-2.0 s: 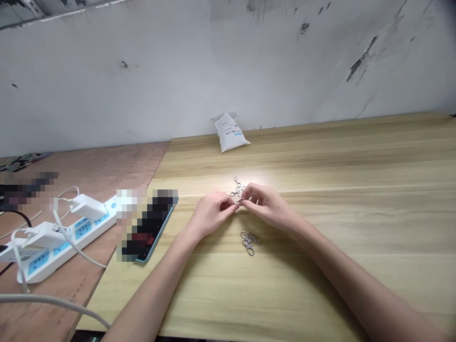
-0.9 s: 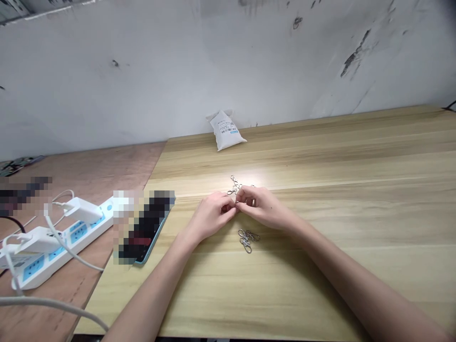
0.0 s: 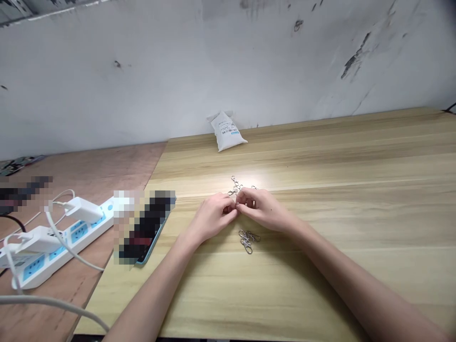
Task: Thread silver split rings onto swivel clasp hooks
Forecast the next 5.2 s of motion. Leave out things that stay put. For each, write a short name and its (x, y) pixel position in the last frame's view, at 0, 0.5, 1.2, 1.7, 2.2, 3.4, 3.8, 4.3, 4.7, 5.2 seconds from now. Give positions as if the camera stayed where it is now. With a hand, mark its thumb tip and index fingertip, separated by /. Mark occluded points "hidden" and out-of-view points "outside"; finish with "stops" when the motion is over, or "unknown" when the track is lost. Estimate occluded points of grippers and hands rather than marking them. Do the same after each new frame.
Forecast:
left hand: (236, 210)/(230, 218) (238, 204)/(237, 207) (234, 201)/(234, 203) (231, 200)/(234, 203) (233, 204)/(234, 207) (233, 206)/(235, 211) (233, 206)/(234, 211) (235, 202)/(238, 202) (233, 198)/(235, 201) (234, 199)/(233, 202)
right hand: (239, 206)/(239, 209) (238, 202)/(240, 205) (239, 196)/(242, 199) (236, 205)/(239, 207) (237, 208)/(238, 211) (241, 210)/(240, 214) (241, 211)/(240, 214) (239, 197)/(242, 199) (241, 190)/(244, 191) (241, 191)/(242, 193)

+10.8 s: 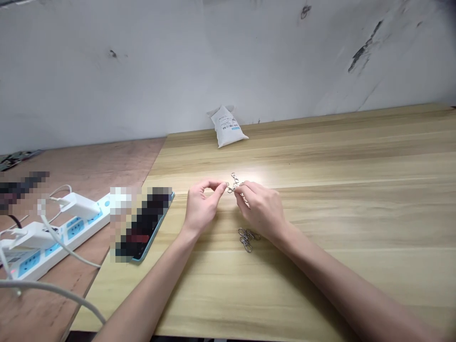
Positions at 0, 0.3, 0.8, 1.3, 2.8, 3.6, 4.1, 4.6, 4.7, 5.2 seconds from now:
silver swivel clasp hook: (234, 190) (237, 190) (235, 189) (236, 187) (246, 174) stops
silver split ring: (227, 184) (233, 187) (231, 187) (231, 186) (252, 173) stops
silver split ring: hidden hidden hidden hidden hidden (220, 206) (228, 198) (223, 194) stops
left hand: (228, 184)/(227, 188) (232, 187)/(231, 190) (233, 187)/(227, 187) (230, 186)/(228, 186) (219, 209)/(215, 206) (220, 206)/(220, 210) (228, 200)/(231, 197) (223, 197)/(228, 192) (221, 197)/(227, 193) (225, 198)/(226, 200)
right hand: (239, 191)/(236, 196) (239, 194)/(237, 196) (237, 191)/(236, 194) (238, 188)/(239, 192) (244, 203)/(247, 210) (247, 214)/(245, 216) (238, 201)/(232, 202) (235, 202)/(233, 200) (236, 202)/(232, 201) (238, 202)/(236, 204)

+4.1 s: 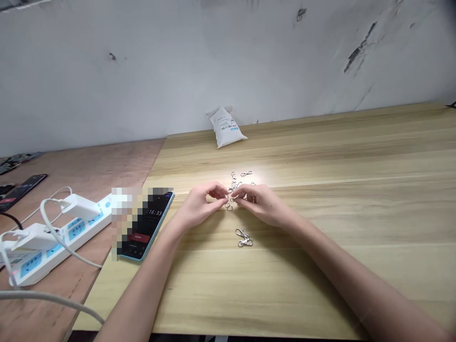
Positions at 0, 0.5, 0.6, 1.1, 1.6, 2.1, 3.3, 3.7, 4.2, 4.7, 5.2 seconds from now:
silver split ring: (227, 198) (223, 194) (223, 194) (224, 196) (225, 195) (228, 198) (227, 191) stops
left hand: (227, 200)/(231, 197) (223, 197)/(227, 191) (221, 197)/(226, 193) (224, 197)/(226, 199) (225, 194)/(227, 199) (229, 199)/(227, 203) (227, 192)/(227, 193) (228, 189)/(226, 190) (230, 192)/(228, 192) stops
right hand: (238, 200)/(232, 201) (235, 201)/(232, 199) (235, 201)/(232, 200) (238, 201)/(236, 203) (236, 202)/(235, 205) (236, 203)/(235, 207) (239, 193)/(237, 196) (237, 196)/(237, 201) (240, 192)/(238, 196) stops

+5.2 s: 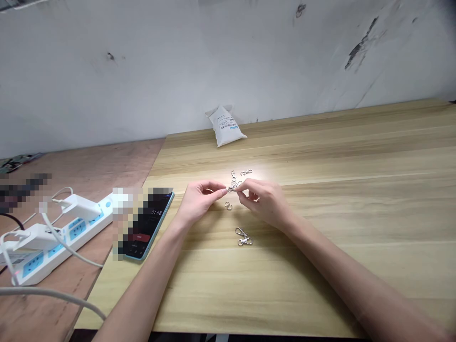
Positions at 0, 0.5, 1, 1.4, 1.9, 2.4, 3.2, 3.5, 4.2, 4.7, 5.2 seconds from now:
left hand: (230, 190)/(227, 190) (231, 189)/(227, 191) (231, 189)/(227, 187) (231, 189)/(232, 189) (231, 196)/(230, 196) (229, 192)/(232, 191) (232, 195)/(234, 195) (232, 193)/(233, 194) (233, 194)/(232, 193) (233, 195)/(230, 196) (229, 207)/(232, 204)
right hand: (241, 191)/(239, 197) (237, 189)/(236, 193) (234, 190)/(235, 195) (235, 189)/(235, 194) (236, 188)/(238, 194) (240, 186)/(243, 194) (242, 186)/(235, 181) (234, 197)/(233, 197) (235, 195)/(231, 201) (235, 194)/(237, 208) (239, 202)/(242, 207)

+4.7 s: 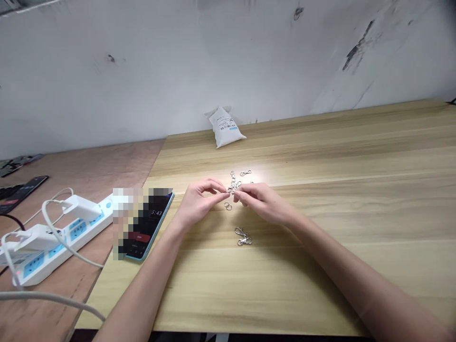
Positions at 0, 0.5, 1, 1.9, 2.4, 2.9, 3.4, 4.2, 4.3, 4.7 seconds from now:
silver split ring: (228, 207) (229, 206) (230, 204) (230, 199) (230, 196) (226, 195) (227, 200) stops
silver swivel clasp hook: (241, 233) (241, 233) (239, 208) (239, 210) (239, 210) (239, 210) (239, 210) (236, 199) (235, 198) (234, 193)
left hand: (232, 195)/(229, 197) (228, 207)/(232, 204) (230, 205)/(231, 206) (229, 199)/(229, 200) (228, 197)/(231, 197) (223, 195)/(224, 197) (225, 198)/(226, 201) stops
right hand: (235, 194)/(237, 208) (239, 202)/(241, 207) (239, 203)/(238, 205) (231, 200)/(234, 203) (235, 196)/(235, 201) (237, 199)/(236, 201) (254, 208)/(253, 214) (245, 204)/(244, 211) (244, 203)/(244, 211) (232, 190)/(235, 195)

